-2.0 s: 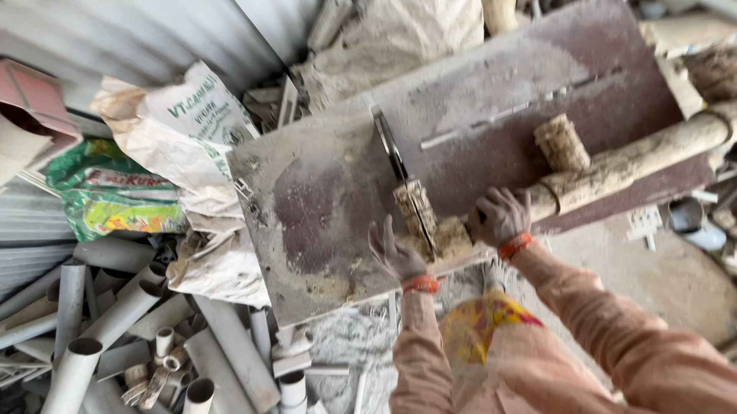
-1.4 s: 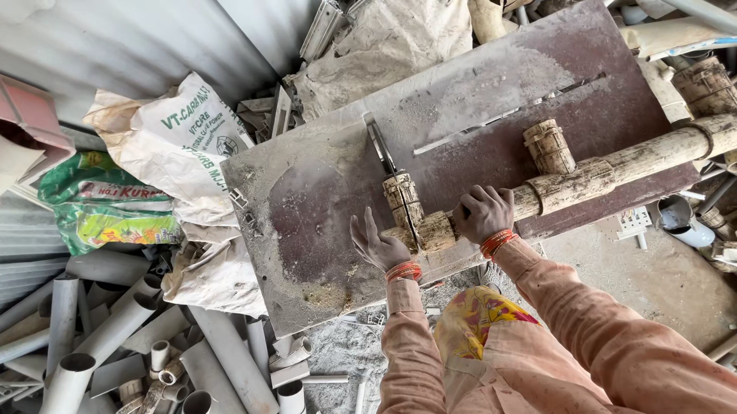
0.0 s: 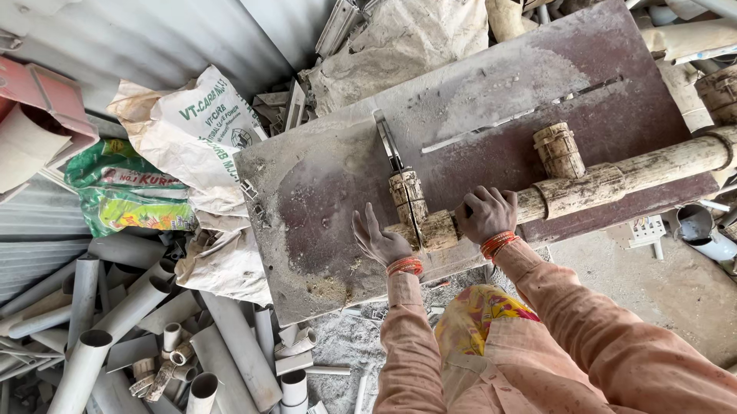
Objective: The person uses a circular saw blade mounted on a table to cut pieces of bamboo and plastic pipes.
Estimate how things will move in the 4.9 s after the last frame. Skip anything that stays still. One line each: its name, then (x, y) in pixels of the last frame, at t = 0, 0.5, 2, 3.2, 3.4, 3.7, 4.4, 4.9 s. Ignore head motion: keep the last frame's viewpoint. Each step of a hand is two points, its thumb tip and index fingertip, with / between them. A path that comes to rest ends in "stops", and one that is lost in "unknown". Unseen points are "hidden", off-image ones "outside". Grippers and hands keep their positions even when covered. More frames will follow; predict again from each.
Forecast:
left hand: (376, 234)/(366, 203) (379, 243)/(372, 218) (373, 237)/(358, 205) (377, 230)/(364, 203) (375, 234)/(362, 207) (373, 230)/(360, 199) (375, 229)/(364, 200) (379, 238)/(373, 208)

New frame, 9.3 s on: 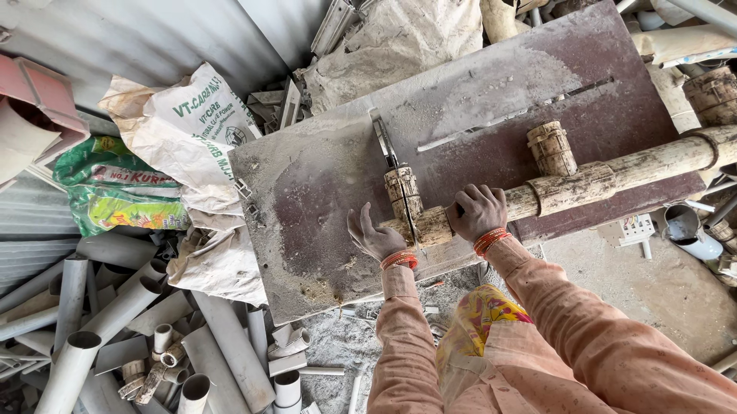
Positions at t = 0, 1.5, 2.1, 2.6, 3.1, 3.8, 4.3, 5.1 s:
dirty cream plastic pipe with tee fittings: (563, 191) (561, 189) (561, 183) (560, 190) (559, 188) (562, 184) (562, 190) (554, 163)
left hand: (371, 229)/(368, 204) (372, 230)/(369, 205) (375, 230)/(382, 216) (371, 228)/(374, 208) (372, 228)/(377, 209) (378, 220)/(387, 219) stops
right hand: (455, 202)/(462, 207) (455, 202)/(460, 205) (455, 203)/(459, 204) (453, 200)/(459, 206) (453, 199)/(459, 203) (454, 197)/(461, 202) (456, 199)/(461, 203) (482, 177)/(484, 174)

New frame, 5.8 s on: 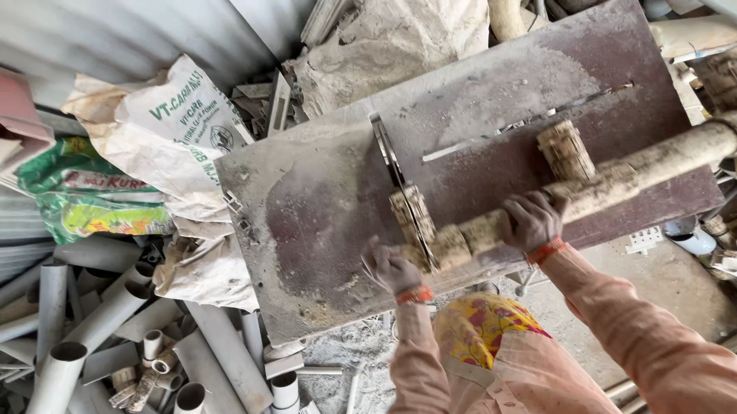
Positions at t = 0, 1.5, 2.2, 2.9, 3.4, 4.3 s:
left hand: (382, 248)/(396, 249) (377, 243)/(389, 242) (375, 242)/(388, 241) (377, 238)/(387, 237) (376, 234)/(386, 235) (371, 227)/(382, 231)

